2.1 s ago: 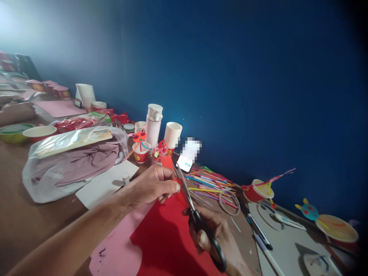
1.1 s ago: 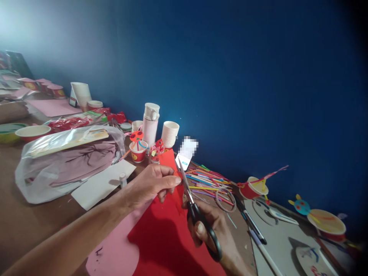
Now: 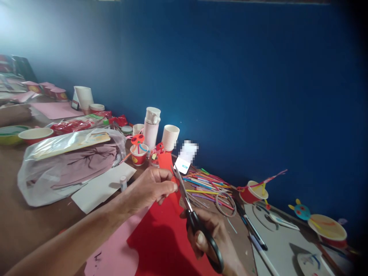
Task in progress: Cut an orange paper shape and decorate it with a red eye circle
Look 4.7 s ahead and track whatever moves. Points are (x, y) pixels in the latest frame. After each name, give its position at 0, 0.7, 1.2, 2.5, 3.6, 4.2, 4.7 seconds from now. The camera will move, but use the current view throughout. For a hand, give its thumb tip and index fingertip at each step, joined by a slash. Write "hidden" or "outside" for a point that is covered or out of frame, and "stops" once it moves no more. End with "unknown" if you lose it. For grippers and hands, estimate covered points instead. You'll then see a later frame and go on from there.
black-handled scissors: (191, 213) (193, 216) (194, 217) (209, 201) (187, 211) (177, 214) (168, 221)
orange paper sheet: (167, 166) (165, 166) (165, 171) (150, 216) stops
small orange paper cutout: hidden hidden hidden (192, 216) (175, 209) (165, 196) (162, 203)
left hand: (177, 187)/(169, 194) (175, 188)/(167, 197) (176, 191)/(166, 198) (188, 223)/(191, 226) (177, 205)/(172, 208) (166, 192)/(163, 197) (163, 200)/(163, 203)
right hand: (194, 237)/(179, 222) (198, 240)/(181, 228) (202, 245)/(182, 233) (195, 217)/(198, 199) (175, 217)/(180, 203) (175, 227)/(170, 216) (165, 248)/(161, 229)

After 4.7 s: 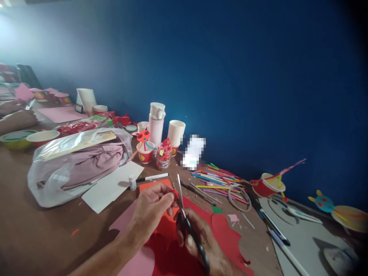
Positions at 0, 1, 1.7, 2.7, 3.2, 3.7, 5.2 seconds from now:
left hand: (176, 194)/(176, 199) (178, 198)/(176, 204) (178, 197)/(176, 202) (178, 199)/(177, 206) (179, 201)/(176, 208) (178, 199)/(175, 206) (175, 200)/(172, 205)
right hand: (183, 245)/(176, 226) (187, 241)/(178, 226) (191, 240)/(179, 231) (186, 241)/(178, 225) (185, 236)/(178, 225) (184, 236)/(179, 227) (180, 239)/(178, 227)

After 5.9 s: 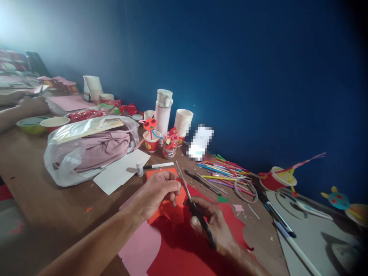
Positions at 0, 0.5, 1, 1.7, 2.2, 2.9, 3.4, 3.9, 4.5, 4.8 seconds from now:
black-handled scissors: (193, 205) (195, 204) (196, 204) (196, 205) (201, 204) (200, 195) (184, 209) (152, 245) (174, 260) (174, 260)
small orange paper cutout: (181, 185) (181, 185) (182, 186) (181, 186) (182, 188) (176, 171) (172, 168) (169, 168) (140, 200) (125, 210)
left hand: (182, 186)/(179, 187) (181, 187)/(179, 188) (181, 188)/(178, 189) (181, 188)/(178, 189) (184, 189)/(180, 192) (177, 169)/(177, 172) (174, 165)/(170, 167) (170, 166)/(168, 167) (145, 198)/(146, 193) (134, 205)/(130, 209)
right hand: (187, 223)/(184, 210) (192, 219)/(189, 211) (193, 222)/(187, 208) (194, 221)/(188, 210) (198, 216)/(193, 209) (196, 203)/(192, 190) (199, 225)/(195, 223) (187, 255)/(180, 253) (193, 203)/(189, 206) (179, 215)/(178, 213)

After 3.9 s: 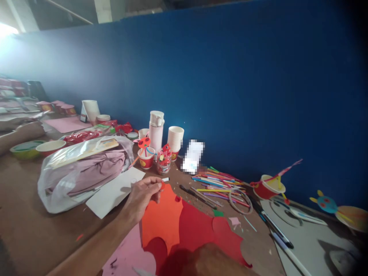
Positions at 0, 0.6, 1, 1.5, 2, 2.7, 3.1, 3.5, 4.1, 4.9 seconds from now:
black-handled scissors: (147, 273) outside outside outside outside outside outside outside (174, 265) (237, 198)
orange paper sheet: (162, 215) (162, 215) (162, 215) (161, 220) (169, 206) (204, 173) (195, 179) (186, 179) (133, 148) (138, 91)
small orange paper cutout: (162, 186) (134, 221) (119, 234) (117, 235) (138, 223) (165, 207) hidden hidden hidden hidden
left hand: (163, 183)/(162, 184) (139, 219)/(140, 214) (128, 228)/(124, 232) (138, 216)/(136, 220) (151, 210)/(143, 214) (167, 182)/(174, 197) (190, 214)/(185, 213) (182, 203)/(175, 215) (150, 175)/(149, 188) (168, 148)/(166, 159)
right hand: outside (189, 220)/(184, 224) (175, 235)/(174, 233) (181, 225)/(176, 224) (193, 210)/(190, 209) (212, 189)/(213, 193) (205, 194)/(204, 197) (198, 197)/(195, 194) (183, 266)/(176, 271) (259, 235)/(209, 205)

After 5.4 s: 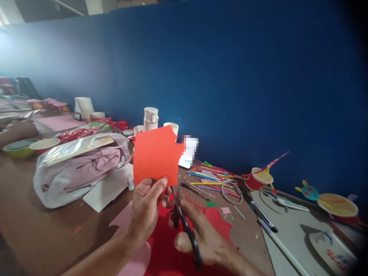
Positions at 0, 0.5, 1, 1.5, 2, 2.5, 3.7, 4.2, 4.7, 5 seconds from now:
orange paper sheet: (156, 156) (158, 166) (159, 169) (159, 171) (160, 169) (161, 170) stops
left hand: (169, 176)/(166, 189) (169, 189)/(164, 208) (170, 192)/(165, 210) (170, 192)/(165, 211) (170, 191)/(165, 209) (170, 192)/(166, 211) (169, 192)/(166, 207) (170, 193)/(169, 207) (171, 193)/(170, 209) (171, 194)/(170, 211)
right hand: (176, 241)/(168, 208) (168, 241)/(165, 219) (172, 236)/(166, 219) (173, 237)/(168, 222) (173, 240)/(170, 226) (175, 236)/(169, 222) (179, 235)/(173, 228) (180, 234)/(181, 232) (184, 234)/(173, 227) (182, 235)/(172, 225)

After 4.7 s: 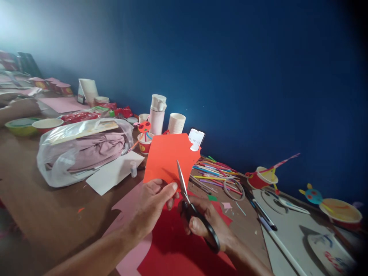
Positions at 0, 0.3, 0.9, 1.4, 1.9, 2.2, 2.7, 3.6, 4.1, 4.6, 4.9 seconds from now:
black-handled scissors: (189, 205) (188, 205) (188, 205) (189, 205) (189, 206) (189, 207) (191, 208) (195, 211) (196, 211) (193, 205) (191, 209)
orange paper sheet: (170, 160) (170, 158) (168, 160) (169, 161) (168, 160) (169, 162) (170, 162) (178, 160) (181, 165) (182, 156) (181, 156)
left hand: (177, 184)/(175, 199) (177, 184)/(175, 201) (179, 185)/(175, 201) (180, 185)/(177, 201) (179, 186)/(176, 201) (176, 187)/(173, 203) (175, 187)/(172, 202) (177, 192)/(172, 207) (179, 194)/(174, 205) (181, 187)/(176, 199) (178, 188)/(174, 198)
right hand: (191, 226)/(177, 217) (189, 226)/(176, 215) (188, 227)/(173, 211) (188, 227)/(174, 213) (186, 227)/(178, 218) (187, 228)/(182, 221) (188, 230)/(188, 223) (195, 237)/(197, 225) (195, 234)/(201, 227) (188, 226)/(192, 219) (185, 232)/(184, 220)

